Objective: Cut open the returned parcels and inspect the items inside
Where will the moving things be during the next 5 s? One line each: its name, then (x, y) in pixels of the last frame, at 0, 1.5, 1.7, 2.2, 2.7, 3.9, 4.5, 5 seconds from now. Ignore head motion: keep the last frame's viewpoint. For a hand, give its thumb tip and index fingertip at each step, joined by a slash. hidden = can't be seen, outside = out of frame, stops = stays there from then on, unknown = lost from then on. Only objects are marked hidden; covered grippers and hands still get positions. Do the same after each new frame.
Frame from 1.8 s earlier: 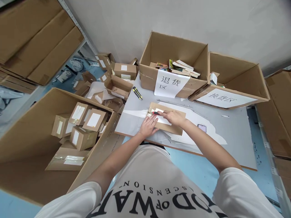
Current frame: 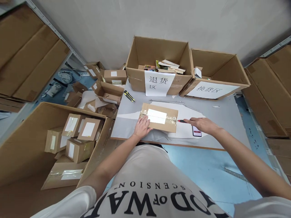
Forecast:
red and black utility knife: (185, 121) (186, 127) (187, 128) (189, 139) hidden (179, 127) stops
left hand: (152, 128)/(150, 120) (154, 129)/(151, 111) (154, 129)/(151, 111) (154, 129)/(151, 110) (154, 125)/(151, 110) (145, 103)/(146, 102) (141, 118)/(142, 116) (145, 128)/(145, 127)
right hand: (199, 125)/(184, 120) (185, 131)/(183, 125) (186, 133)/(184, 126) (187, 143)/(184, 136) unknown

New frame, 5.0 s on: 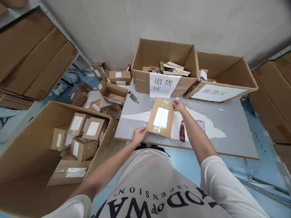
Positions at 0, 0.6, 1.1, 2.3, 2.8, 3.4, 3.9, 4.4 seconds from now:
red and black utility knife: (182, 131) (182, 131) (182, 131) (183, 124) (186, 120) (188, 124) (189, 135) (202, 133)
left hand: (149, 129)/(149, 128) (156, 99)/(155, 96) (149, 102)/(149, 102) (155, 127)/(148, 111) (158, 129)/(150, 112) (158, 130)/(150, 113) (158, 131)/(150, 113) (156, 129)/(153, 117)
right hand: (171, 103)/(173, 101) (172, 138)/(174, 134) (177, 128)/(176, 127) (180, 129)/(183, 124) (187, 125)/(186, 120) (188, 131)/(186, 124) (188, 140)/(185, 133) (205, 135)/(205, 129)

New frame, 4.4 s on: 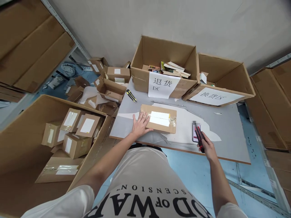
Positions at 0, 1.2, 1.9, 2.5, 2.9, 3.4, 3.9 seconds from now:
red and black utility knife: (199, 137) (175, 137) stops
left hand: (153, 130)/(151, 118) (149, 137)/(150, 124) (148, 138)/(151, 125) (138, 127)/(143, 105) (140, 123)/(145, 100) (145, 121)/(145, 102) (153, 126)/(153, 125)
right hand: (201, 139)/(202, 133) (164, 120)/(163, 111) (167, 104)/(169, 100) (158, 128)/(157, 117) (163, 133)/(159, 129) (163, 135)/(158, 132) (157, 126)/(155, 123)

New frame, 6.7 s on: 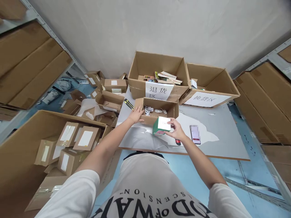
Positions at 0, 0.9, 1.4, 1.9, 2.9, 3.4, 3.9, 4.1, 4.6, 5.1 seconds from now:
green and white product box: (162, 126) (153, 135) (151, 136) (150, 135) (153, 133) (155, 133) (155, 135) (154, 136) (152, 137) (151, 137)
left hand: (143, 121)/(144, 111) (152, 142)/(151, 128) (150, 143)/(152, 129) (150, 142)/(152, 129) (149, 146)/(154, 138) (150, 143)/(157, 137) (149, 143)/(152, 135) (152, 143)/(152, 131) (152, 142)/(153, 130) (152, 142)/(154, 130)
right hand: (165, 132)/(168, 125) (153, 142)/(153, 131) (155, 141)/(149, 131) (155, 140)/(149, 131) (160, 142)/(152, 139) (159, 139)/(156, 140) (159, 147)/(157, 142) (160, 141)/(157, 140) (152, 139)/(156, 135) (151, 139)/(155, 132)

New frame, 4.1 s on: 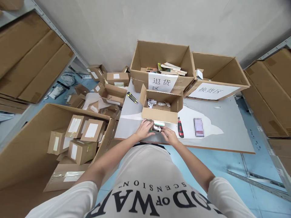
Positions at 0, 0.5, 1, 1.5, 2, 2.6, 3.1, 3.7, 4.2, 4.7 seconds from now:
cream thermos bottle with steel lid: (156, 128) (156, 127) (155, 126) (157, 126) (167, 112) (167, 110) (170, 110) (168, 109) stops
left hand: (155, 134)/(155, 123) (155, 134)/(156, 122) (156, 133)/(157, 121) (156, 132)/(156, 122) (161, 138)/(154, 115) (162, 123)/(159, 114) (159, 119)/(170, 119) (167, 124)/(160, 115) (156, 117)/(170, 121) (159, 121)/(162, 119)
right hand: (163, 132)/(160, 132) (155, 130)/(159, 126) (154, 130)/(158, 124) (158, 129)/(159, 124) (176, 102)/(179, 97) (173, 91)/(173, 93) (186, 95)/(177, 88) (175, 94)/(176, 92) (184, 98)/(177, 87) (173, 96)/(177, 94)

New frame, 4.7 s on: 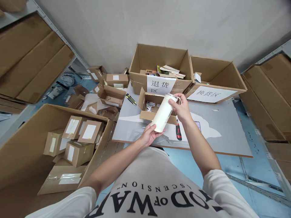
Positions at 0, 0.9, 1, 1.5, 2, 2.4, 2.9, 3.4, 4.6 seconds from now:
cream thermos bottle with steel lid: (164, 113) (164, 116) (163, 120) (158, 127) (156, 130) (155, 130) (155, 130) hidden hidden
left hand: (156, 124)/(159, 122) (147, 129)/(146, 123) (148, 134)/(146, 125) (155, 137)/(153, 123) (154, 135)/(153, 124) (153, 136)/(154, 124) (155, 140)/(152, 125) (154, 137)/(153, 129) (154, 138)/(154, 129)
right hand: (169, 100)/(174, 98) (172, 117)/(177, 107) (169, 123)/(175, 113) (156, 135)/(159, 127) (153, 134)/(156, 130) (153, 132)/(157, 129) (153, 134)/(157, 127) (155, 135)/(155, 131) (158, 135)/(155, 129)

